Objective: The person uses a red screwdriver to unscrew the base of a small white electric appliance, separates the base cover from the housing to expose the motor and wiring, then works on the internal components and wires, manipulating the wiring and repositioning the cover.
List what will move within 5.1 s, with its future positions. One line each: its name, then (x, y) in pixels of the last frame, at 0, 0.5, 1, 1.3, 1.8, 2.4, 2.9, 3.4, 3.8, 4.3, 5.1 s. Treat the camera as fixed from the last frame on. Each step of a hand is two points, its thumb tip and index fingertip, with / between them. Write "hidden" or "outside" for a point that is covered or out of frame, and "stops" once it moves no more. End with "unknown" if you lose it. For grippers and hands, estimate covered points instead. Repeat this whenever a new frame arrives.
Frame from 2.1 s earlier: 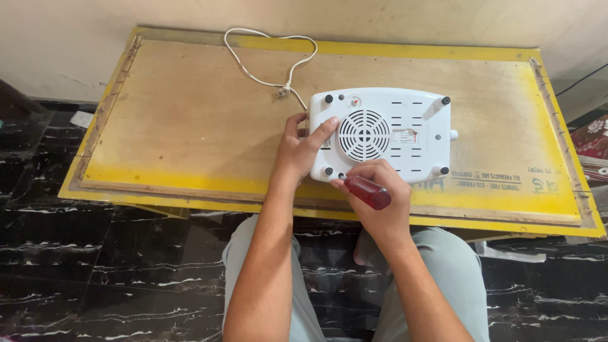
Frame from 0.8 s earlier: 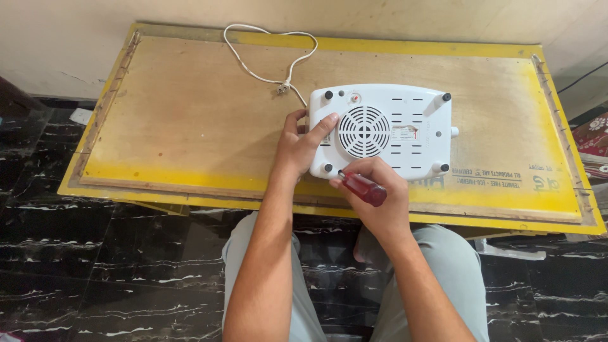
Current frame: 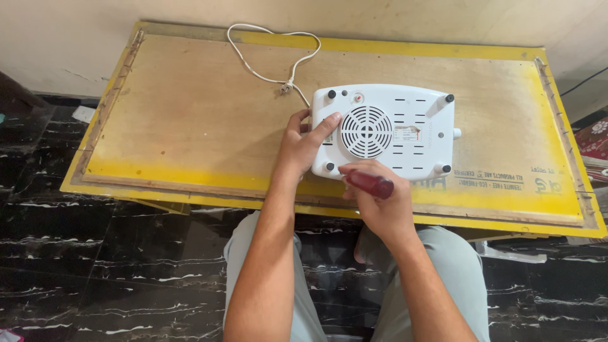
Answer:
red screwdriver: (367, 181) (362, 187) (364, 190) (353, 191) (374, 173) (463, 152) (407, 170) (360, 200) (371, 199) (366, 204) (366, 205)
left hand: (335, 118)/(312, 112) (337, 119)/(305, 91) (338, 103)/(328, 88) (338, 105)/(329, 86) (338, 106)/(330, 89) (339, 110)/(310, 116) (342, 108)/(324, 132) (343, 108)/(328, 125) (341, 108)/(329, 125) (342, 109)/(329, 129) (343, 110)/(326, 125)
right hand: (354, 182)/(344, 169) (339, 179)/(354, 175) (339, 184)/(347, 175) (341, 181)/(346, 179) (355, 183)/(352, 176) (416, 156)/(418, 150) (370, 180)/(371, 172) (340, 190)/(350, 184) (339, 190)/(356, 189) (342, 194)/(347, 183) (348, 194)/(350, 187)

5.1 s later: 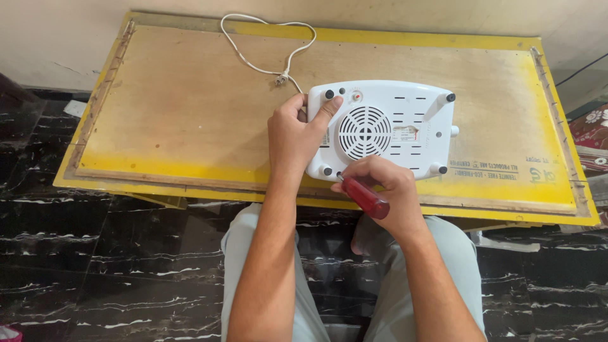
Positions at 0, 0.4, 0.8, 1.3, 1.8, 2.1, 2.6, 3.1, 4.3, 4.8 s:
red screwdriver: (363, 196) (375, 180) (450, 112) (379, 67) (371, 88) (372, 89) (373, 90) (384, 90) (484, 128) (473, 131)
white vented base cover: (380, 129) (380, 129) (380, 130) (379, 129) (378, 130) (379, 131) (379, 130) (379, 130) (366, 128) (367, 128)
white appliance housing with motor: (382, 132) (382, 132) (382, 133) (380, 132) (380, 132) (380, 133) (381, 133) (380, 132) (368, 132) (368, 132)
left hand: (339, 99)/(323, 115) (339, 98)/(324, 111) (340, 98)/(326, 109) (337, 98)/(326, 109) (331, 107)/(327, 106) (330, 108)/(323, 109) (330, 107)/(325, 110) (331, 106)/(324, 108) (314, 96)/(310, 98) (318, 98)/(305, 111)
right hand: (346, 185)/(347, 177) (363, 188)/(353, 164) (396, 122)/(408, 104) (356, 86)/(359, 66) (345, 97)/(353, 91) (355, 101)/(362, 67) (342, 94)/(346, 85) (354, 95)/(352, 88) (443, 131)/(447, 125) (429, 132)/(438, 130)

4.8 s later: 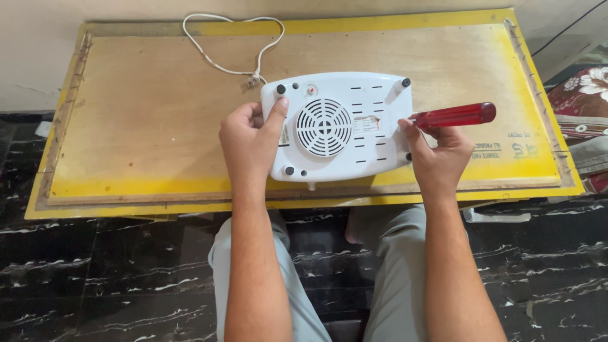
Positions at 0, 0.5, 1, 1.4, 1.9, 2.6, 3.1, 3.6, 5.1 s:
red screwdriver: (448, 117) (448, 110) (451, 106) (450, 105) (454, 107) (446, 107) (453, 112) (456, 117) (463, 111)
left hand: (284, 100)/(274, 114) (282, 104)/(277, 104) (281, 106)/(279, 97) (279, 104)/(281, 93) (281, 102)/(284, 87) (280, 96)/(287, 99) (282, 92)/(292, 99) stops
right hand: (405, 122)/(413, 119) (406, 117)/(408, 111) (415, 111)/(432, 105) (418, 117)/(438, 92) (407, 116)/(411, 111) (401, 117)/(407, 112) (403, 114)/(412, 113) (404, 118)/(415, 119) (416, 114)/(425, 115)

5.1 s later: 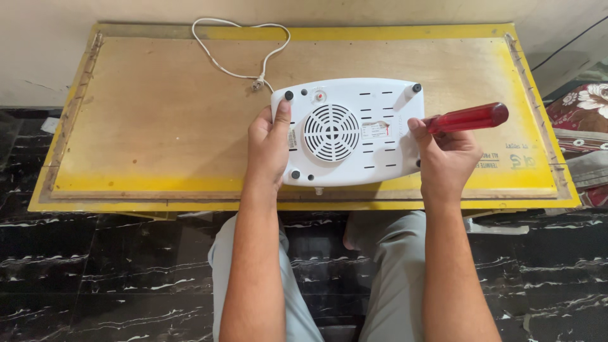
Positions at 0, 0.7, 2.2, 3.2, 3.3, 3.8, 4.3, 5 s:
red screwdriver: (461, 120) (455, 118) (481, 117) (486, 126) (485, 125) (485, 119) (489, 116) (543, 120)
white vented base cover: (350, 131) (350, 131) (361, 128) (371, 129) (371, 129) (368, 126) (364, 123) (373, 132)
white appliance housing with motor: (351, 135) (351, 135) (363, 132) (372, 133) (373, 133) (369, 130) (366, 128) (374, 135)
left hand: (285, 101)/(298, 105) (285, 102)/(299, 104) (294, 101)/(309, 101) (306, 102)/(320, 99) (306, 102)/(321, 98) (299, 101)/(315, 99) (294, 97)/(311, 95) (311, 98)/(325, 105)
right hand: (415, 122)/(424, 122) (416, 127)/(418, 118) (429, 118)/(440, 116) (434, 118)/(442, 116) (434, 119)/(439, 113) (437, 116)/(444, 115) (442, 117)/(438, 108) (525, 123)/(508, 117)

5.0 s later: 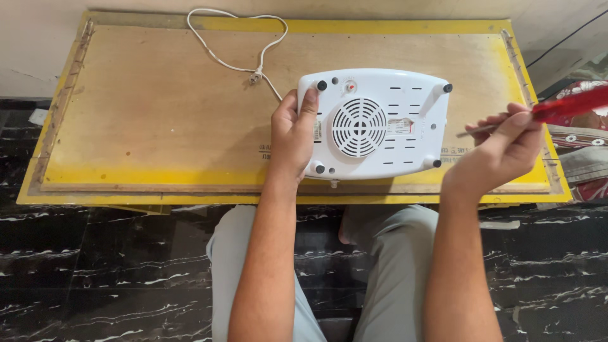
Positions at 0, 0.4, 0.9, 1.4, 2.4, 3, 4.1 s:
red screwdriver: (541, 113) (481, 101) (474, 104) (480, 109) (438, 149) hidden (429, 173)
white vented base cover: (373, 124) (373, 124) (374, 122) (352, 117) (340, 131) (332, 129) (344, 96)
white appliance housing with motor: (373, 128) (373, 128) (373, 126) (370, 124) (370, 124) (373, 123) (388, 114)
left hand: (312, 89)/(325, 96) (309, 89)/(324, 91) (302, 90)/(320, 89) (269, 87)/(286, 84) (255, 93)/(275, 89) (247, 93)/(269, 87) (248, 79)/(272, 72)
right hand: (523, 117)/(507, 111) (475, 114)/(457, 121) (470, 117)/(451, 124) (470, 116)/(457, 123) (426, 155)/(431, 160) (409, 145)/(399, 150) (428, 133)/(421, 139)

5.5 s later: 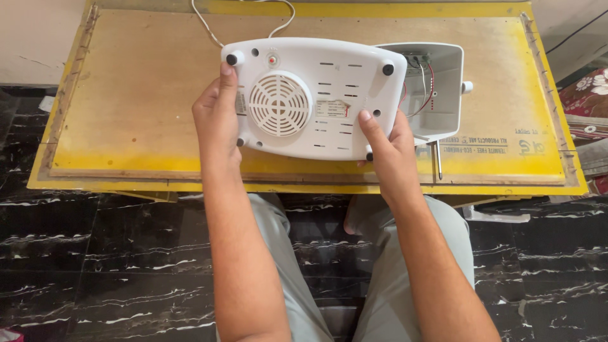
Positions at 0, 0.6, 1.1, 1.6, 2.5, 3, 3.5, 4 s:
white vented base cover: (313, 99) (333, 103) (328, 104) (319, 107) (295, 113) (289, 114) (291, 117) (299, 119)
white appliance housing with motor: (404, 93) (404, 93) (404, 93) (404, 93) (404, 93) (388, 94) (369, 79) (378, 74)
left hand: (228, 68)/(245, 73) (253, 73)/(255, 65) (253, 73)/(263, 78) (249, 99)/(272, 89) (239, 98)/(264, 85) (239, 91)/(264, 79) (233, 103)/(253, 85) (237, 109)/(257, 90)
right hand: (367, 113)/(365, 106) (377, 109)/(383, 96) (359, 113)/(379, 100) (347, 120)/(378, 104) (409, 127)/(398, 133) (374, 139)/(362, 141) (363, 125)/(351, 130) (366, 122)/(348, 129)

